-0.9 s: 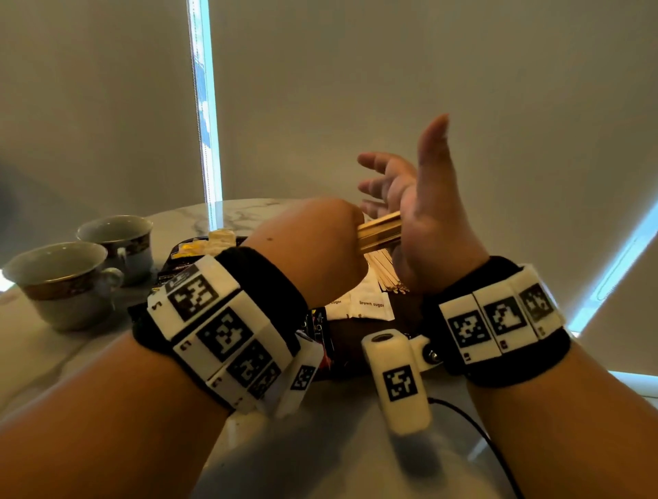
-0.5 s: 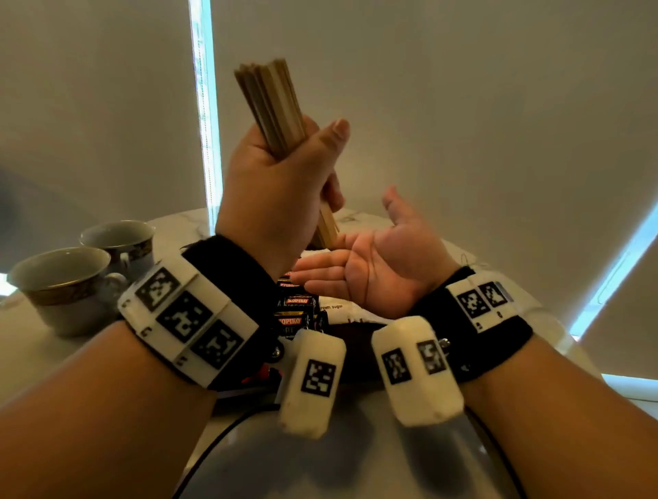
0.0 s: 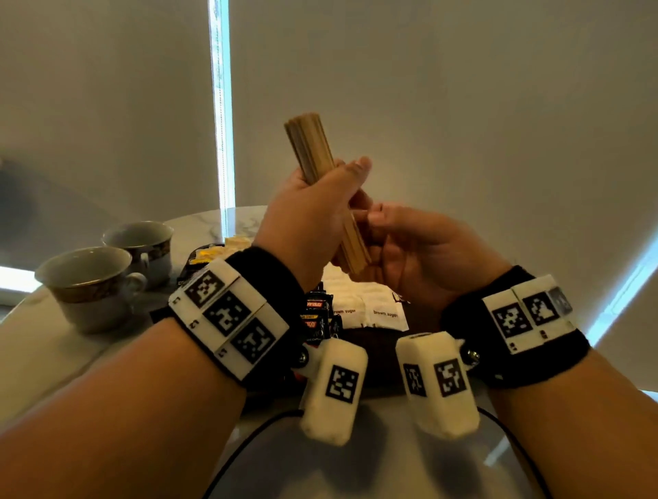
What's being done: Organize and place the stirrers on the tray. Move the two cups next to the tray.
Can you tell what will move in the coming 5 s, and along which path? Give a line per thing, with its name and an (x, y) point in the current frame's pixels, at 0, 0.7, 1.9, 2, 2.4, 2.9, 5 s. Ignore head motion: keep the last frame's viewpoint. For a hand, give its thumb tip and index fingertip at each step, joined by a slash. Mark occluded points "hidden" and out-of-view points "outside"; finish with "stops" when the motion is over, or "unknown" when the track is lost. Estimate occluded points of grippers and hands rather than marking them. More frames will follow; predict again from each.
bundle of wooden stirrers: (328, 193) (435, 222) (415, 272) (412, 270) (402, 271) (346, 226) (346, 226)
dark tray with sachets: (327, 327) (327, 327) (327, 327) (327, 327) (327, 327) (327, 327) (281, 235)
left hand: (363, 163)/(358, 185) (371, 170)/(369, 213) (307, 169)/(324, 198) (307, 170)/(324, 199) (305, 169)/(321, 198) (310, 178)/(324, 205) (270, 234)/(270, 238)
right hand: (367, 214)/(339, 217) (415, 238)/(415, 237) (393, 268)/(412, 263) (390, 269)/(409, 265) (399, 267)/(408, 267) (425, 252)/(429, 257) (384, 260)/(382, 243)

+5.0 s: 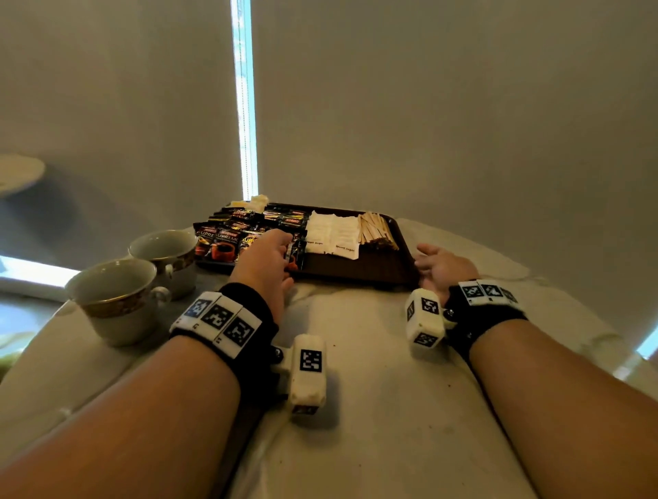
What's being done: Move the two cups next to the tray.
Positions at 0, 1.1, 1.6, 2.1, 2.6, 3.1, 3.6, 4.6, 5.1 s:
white teacup with patterned band: (117, 300) (117, 300) (117, 300) (112, 291) (152, 200) (420, 196) (442, 242) (446, 235) (445, 233)
white teacup with patterned band: (167, 261) (167, 261) (167, 261) (162, 256) (248, 214) (487, 237) (481, 249) (475, 245) hidden
left hand: (294, 243)/(295, 246) (143, 231)/(165, 232) (137, 309)/(166, 312) (158, 292)/(184, 290) (171, 215)/(184, 220) (413, 209)/(418, 217) (441, 251)/(448, 255) (466, 253)/(455, 252) (462, 257)/(455, 245)
right hand: (415, 268)/(412, 249) (264, 246)/(253, 259) (179, 280)/(166, 290) (166, 267)/(162, 290) (279, 213)/(267, 223) (505, 244)/(489, 247) (488, 254)/(477, 261) (474, 261)/(469, 252) unknown

